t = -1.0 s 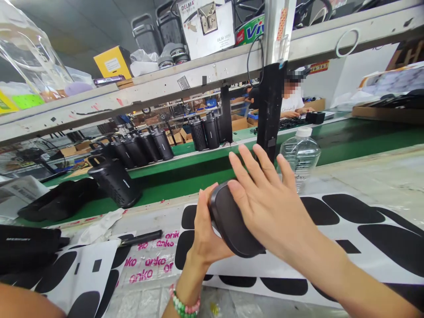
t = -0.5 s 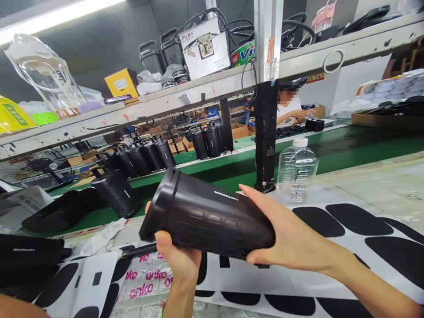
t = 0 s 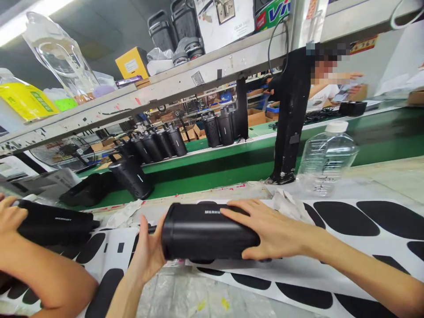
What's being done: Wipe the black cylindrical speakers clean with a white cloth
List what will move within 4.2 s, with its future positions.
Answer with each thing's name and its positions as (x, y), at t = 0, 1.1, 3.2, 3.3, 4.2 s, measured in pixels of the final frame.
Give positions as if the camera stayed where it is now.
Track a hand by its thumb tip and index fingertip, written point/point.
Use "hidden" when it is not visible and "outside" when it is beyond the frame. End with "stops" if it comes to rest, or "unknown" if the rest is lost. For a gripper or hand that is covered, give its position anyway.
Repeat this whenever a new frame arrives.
black cylindrical speaker: (215, 231) (251, 217) (249, 228) (249, 229) (239, 224)
white cloth: (288, 205) (225, 222) (423, 192) outside (319, 222)
clear plastic bottle with white cap: (326, 162) (326, 162) (396, 148) (357, 164) (322, 159)
left hand: (152, 217)/(177, 215) (217, 214)/(206, 200) (209, 214)/(203, 202) (214, 216)/(206, 203) (213, 211)/(206, 202)
right hand: (246, 257)/(221, 214) (235, 239)/(227, 219) (409, 154)/(391, 160) outside/(409, 126) (317, 233)/(297, 215)

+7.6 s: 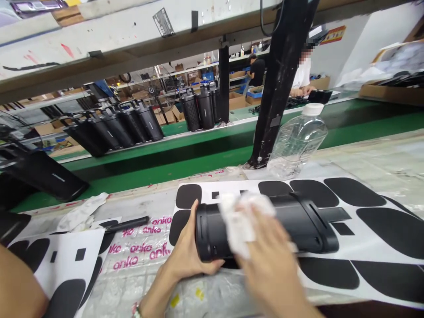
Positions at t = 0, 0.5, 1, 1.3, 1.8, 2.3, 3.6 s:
black cylindrical speaker: (264, 228) (256, 233) (262, 237) (256, 225) (253, 227) (265, 225) (262, 229)
white cloth: (244, 219) (293, 201) (364, 230) (332, 196) (303, 203) (210, 270) (313, 199)
left hand: (219, 264)/(194, 204) (220, 260)/(196, 201) (215, 257)/(198, 211) (218, 270)/(184, 203) (218, 264)/(196, 202) (216, 258)/(199, 205) (207, 243)/(194, 215)
right hand: (242, 245)/(233, 218) (304, 212)/(294, 192) (350, 206)/(345, 218) (327, 200)/(314, 199) (302, 223)/(298, 225) (224, 282)/(209, 288) (298, 205)/(302, 202)

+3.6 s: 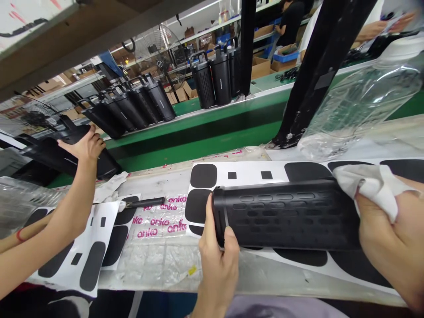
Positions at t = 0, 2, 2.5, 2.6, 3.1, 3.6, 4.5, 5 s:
black cylindrical speaker: (291, 216) hidden hidden hidden (224, 161) stops
white cloth: (372, 185) (271, 231) (354, 200) (361, 203) (407, 221) (362, 231) hidden hidden
right hand: (348, 192)/(349, 188) (322, 310)/(258, 236) (371, 192)/(349, 193) unknown

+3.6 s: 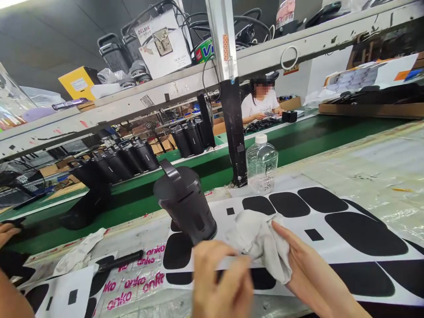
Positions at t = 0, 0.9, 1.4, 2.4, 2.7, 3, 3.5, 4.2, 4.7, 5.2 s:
black cylindrical speaker: (187, 205) (187, 205) (187, 205) (202, 198) (202, 195) (204, 195) (204, 195) (206, 202) (210, 211) (217, 219)
white cloth: (262, 241) hidden hidden (194, 195) (196, 183) (195, 184) (203, 182) (244, 177) (220, 180) (231, 191)

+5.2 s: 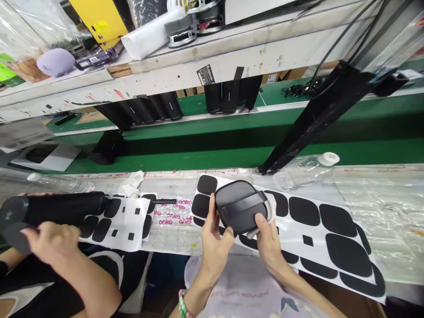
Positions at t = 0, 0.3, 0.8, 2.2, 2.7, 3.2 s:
black cylindrical speaker: (240, 207) (240, 206) (240, 206) (241, 207) (240, 204) (241, 194)
white cloth: (268, 210) (268, 209) (268, 208) (269, 208) (268, 206) (282, 173)
left hand: (232, 222)/(212, 194) (233, 222)/(212, 193) (233, 222)/(212, 194) (232, 223)/(212, 194) (232, 225)/(212, 194) (246, 219)/(225, 183)
right hand: (257, 212)/(252, 201) (256, 213)/(250, 205) (257, 213)/(248, 204) (258, 214)/(250, 213) (256, 209)/(247, 204) (249, 200)/(249, 184)

